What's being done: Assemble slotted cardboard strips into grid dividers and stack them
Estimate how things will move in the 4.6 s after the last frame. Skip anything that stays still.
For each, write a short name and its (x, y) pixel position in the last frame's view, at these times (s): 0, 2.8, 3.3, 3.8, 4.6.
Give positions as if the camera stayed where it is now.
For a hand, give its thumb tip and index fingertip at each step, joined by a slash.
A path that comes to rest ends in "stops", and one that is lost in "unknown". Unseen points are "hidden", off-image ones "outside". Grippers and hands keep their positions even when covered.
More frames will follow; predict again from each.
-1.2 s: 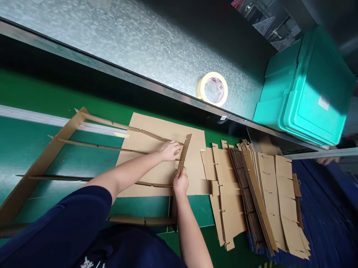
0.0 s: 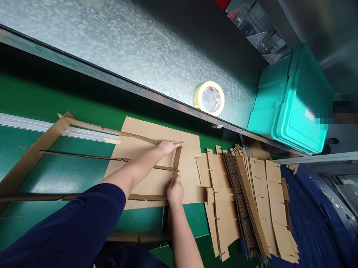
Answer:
cardboard grid divider: (95, 175) outside (81, 192) (91, 191) (96, 190)
slotted cardboard strip: (174, 179) hidden outside stops
slotted cardboard strip: hidden outside (172, 199) (161, 184) (154, 181)
left hand: (169, 147)/(183, 143) outside (35, 237)/(41, 206) (42, 225)/(48, 197) (40, 227)/(49, 201)
right hand: (175, 180)/(174, 178) outside (151, 225)/(157, 215) (149, 209)/(154, 202) (143, 207)/(149, 202)

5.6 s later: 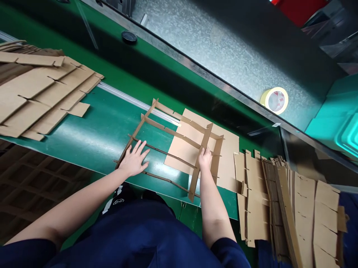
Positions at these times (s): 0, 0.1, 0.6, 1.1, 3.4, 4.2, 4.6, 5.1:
slotted cardboard strip: (200, 162) (200, 162) (200, 161) (199, 163) (184, 150) (167, 148) (148, 146) (148, 146)
slotted cardboard strip: hidden hidden hidden hidden (1, 88) (182, 158) (180, 150) (182, 148)
right hand: (204, 149)/(206, 146) (204, 149)/(207, 146) (204, 149)/(206, 145) (202, 150)/(205, 146) (178, 165)/(183, 158) (183, 161)/(187, 157) (181, 159)/(189, 156) unknown

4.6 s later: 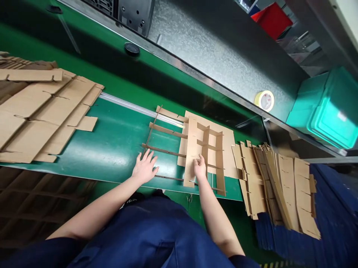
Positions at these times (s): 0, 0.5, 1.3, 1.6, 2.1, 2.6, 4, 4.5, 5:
cardboard grid divider: (185, 153) (183, 152) (183, 151) (183, 152) (184, 151) (186, 150) (189, 149) (192, 139) (184, 144)
slotted cardboard strip: (191, 150) (193, 148) (196, 145) (194, 147) (190, 148) (191, 150) (190, 153) (188, 147) (184, 146)
left hand: (158, 166)/(157, 157) (159, 167)/(159, 152) (159, 163)/(159, 148) (159, 163)/(159, 148) (159, 163)/(159, 149) (158, 163)/(160, 148) (159, 163)/(161, 148) (154, 156)/(153, 144) (10, 135)/outside

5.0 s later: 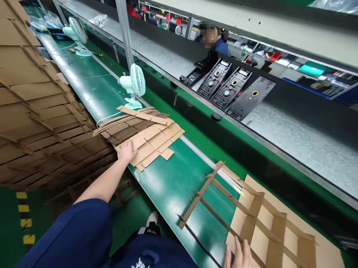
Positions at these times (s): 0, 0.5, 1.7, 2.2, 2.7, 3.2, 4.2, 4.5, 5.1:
cardboard grid divider: (246, 223) (248, 243) (245, 237) (244, 236) (242, 236) (247, 238) (243, 234) (244, 235) (243, 244)
slotted cardboard strip: (305, 253) (305, 253) (305, 253) (305, 253) (305, 253) (305, 253) (305, 253) (305, 253) outside
slotted cardboard strip: (275, 246) (275, 246) (275, 246) (275, 246) (275, 246) (275, 246) (275, 246) (275, 246) outside
slotted cardboard strip: (248, 227) (254, 233) (254, 233) (254, 233) (254, 233) (254, 233) (254, 233) (254, 233) (250, 247)
slotted cardboard strip: (143, 138) (176, 176) (234, 226) (228, 216) (225, 212) (223, 212) (221, 212) (219, 213) (212, 216)
left hand: (136, 149)/(131, 142) (160, 184)/(165, 178) (207, 226)/(208, 207) (206, 226)/(206, 208) (205, 226)/(206, 209) (205, 226)/(206, 210) (218, 258)/(224, 241) (217, 258)/(223, 243) (209, 186)/(216, 176)
right hand: (225, 243)/(236, 231) (216, 212)/(227, 196) (238, 232)/(235, 241) (231, 222)/(229, 226) (224, 219)/(225, 221) (232, 198)/(237, 200) (233, 191)/(240, 185) (232, 189)/(236, 185) outside

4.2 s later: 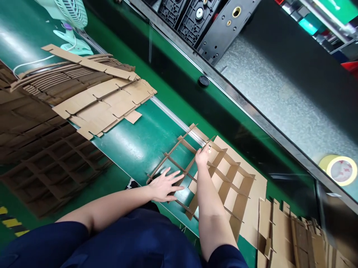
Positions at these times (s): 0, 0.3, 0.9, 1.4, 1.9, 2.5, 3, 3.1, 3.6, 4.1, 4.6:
cardboard grid divider: (201, 180) (203, 181) (203, 187) (189, 192) (187, 194) (188, 189) (26, 206) outside (30, 177) (53, 164) (52, 167)
slotted cardboard strip: (240, 206) (240, 206) (239, 213) (234, 218) (232, 222) (235, 219) (109, 180) (68, 174) (77, 145) (89, 140) (85, 140)
slotted cardboard strip: (224, 192) (224, 192) (222, 205) (211, 208) (210, 210) (207, 207) (67, 195) (19, 199) (55, 160) (72, 151) (74, 151)
slotted cardboard strip: (209, 177) (209, 177) (205, 188) (193, 192) (191, 195) (183, 192) (10, 208) outside (28, 176) (54, 163) (57, 163)
slotted cardboard strip: (189, 167) (187, 168) (182, 171) (164, 176) (166, 174) (164, 168) (20, 203) outside (24, 197) (48, 177) (48, 179)
left hand: (176, 199)/(184, 187) (176, 199)/(184, 188) (180, 146)/(187, 138) (167, 149)/(176, 141) (152, 162)/(149, 152) (135, 159)/(134, 163) outside outside outside (6, 197)/outside (31, 236)/(32, 237)
right hand: (201, 149)/(208, 144) (200, 147)/(206, 144) (236, 213)/(235, 208) (230, 219)/(227, 213) (220, 228)/(221, 220) (228, 229)/(227, 224) (125, 193)/(130, 183) (84, 185)/(89, 177) (86, 149)/(86, 150) (95, 146)/(96, 145) (73, 129)/(75, 122)

